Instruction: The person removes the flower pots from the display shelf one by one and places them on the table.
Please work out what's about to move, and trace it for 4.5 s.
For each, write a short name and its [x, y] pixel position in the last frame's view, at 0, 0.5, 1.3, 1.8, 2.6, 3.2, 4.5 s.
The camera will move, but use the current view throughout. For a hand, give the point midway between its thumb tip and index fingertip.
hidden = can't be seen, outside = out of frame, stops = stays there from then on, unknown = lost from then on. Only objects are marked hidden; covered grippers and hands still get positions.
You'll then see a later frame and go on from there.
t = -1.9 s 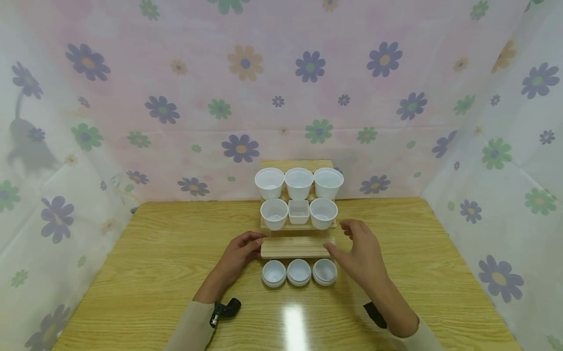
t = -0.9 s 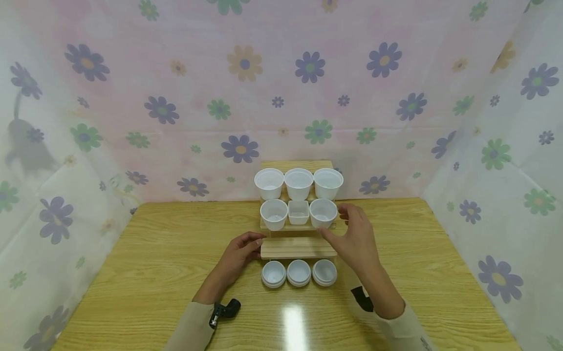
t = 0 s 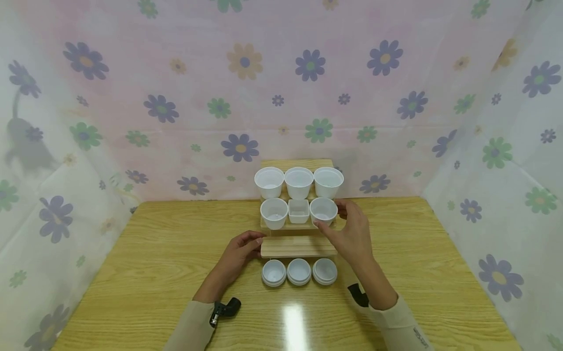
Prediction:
round white plastic pot: [323, 212] [323, 212] [326, 213] [326, 217] [318, 229] [307, 236] [291, 252]
right hand: [318, 214] [317, 213] [320, 214] [320, 219] [312, 231] [302, 239] [285, 254]

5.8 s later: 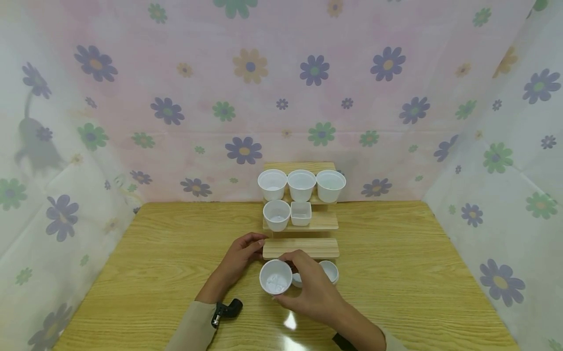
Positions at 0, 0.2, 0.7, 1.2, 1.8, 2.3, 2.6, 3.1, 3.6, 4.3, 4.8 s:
round white plastic pot: [275, 278] [274, 281] [269, 287] [268, 290] [266, 294] stops
right hand: [270, 279] [268, 283] [262, 289] [261, 291] [259, 296] [260, 298] stops

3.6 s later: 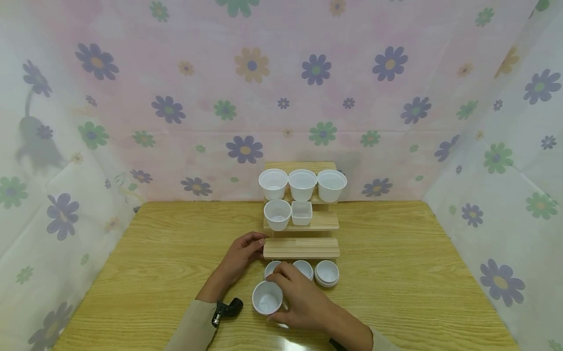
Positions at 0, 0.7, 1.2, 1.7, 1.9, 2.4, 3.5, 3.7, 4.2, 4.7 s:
right hand: [261, 301] [261, 299] [261, 301] [263, 293] [266, 284] [273, 265] [276, 246] [277, 246] [278, 242] [278, 233]

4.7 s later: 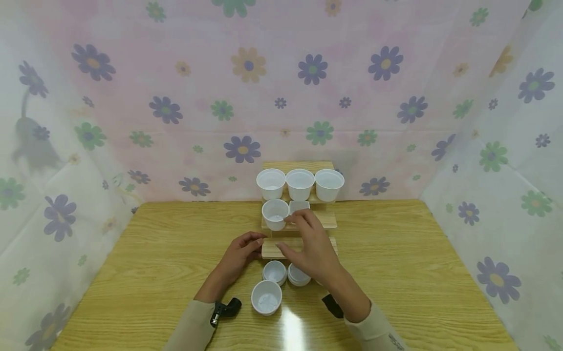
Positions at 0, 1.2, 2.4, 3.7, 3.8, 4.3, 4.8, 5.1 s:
right hand: [276, 233] [274, 221] [273, 219] [273, 216] [274, 216] [281, 214] stops

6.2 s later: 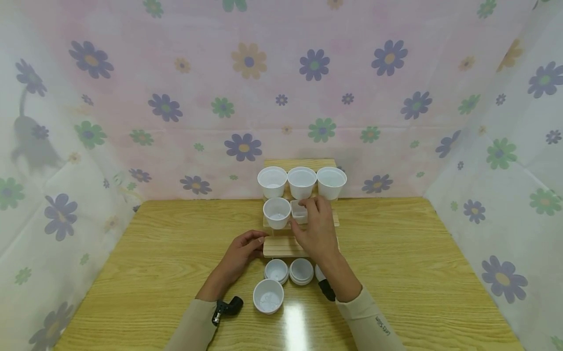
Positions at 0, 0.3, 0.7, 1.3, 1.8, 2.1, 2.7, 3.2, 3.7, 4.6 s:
small square white pot: [300, 212] [301, 211] [303, 211] [305, 212] [305, 217] [305, 223] [307, 232] [309, 242] [309, 258] [308, 287]
right hand: [290, 213] [292, 212] [297, 211] [300, 212] [300, 217] [300, 223] [302, 232] [303, 244] [303, 259] [303, 288]

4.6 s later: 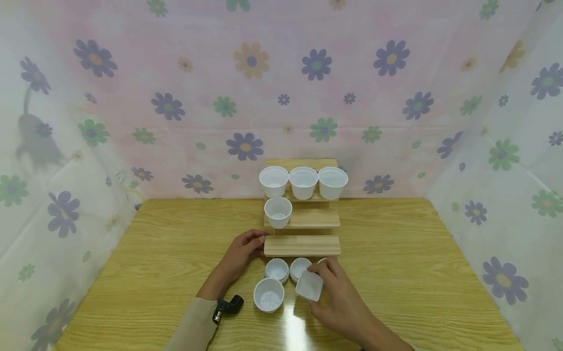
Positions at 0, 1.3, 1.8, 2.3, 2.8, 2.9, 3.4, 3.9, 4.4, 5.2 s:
small square white pot: [309, 287] [301, 297] stops
right hand: [303, 287] [299, 296] [296, 288] [294, 260] [289, 241] [289, 238] [286, 226] [281, 218] [276, 213] [273, 210]

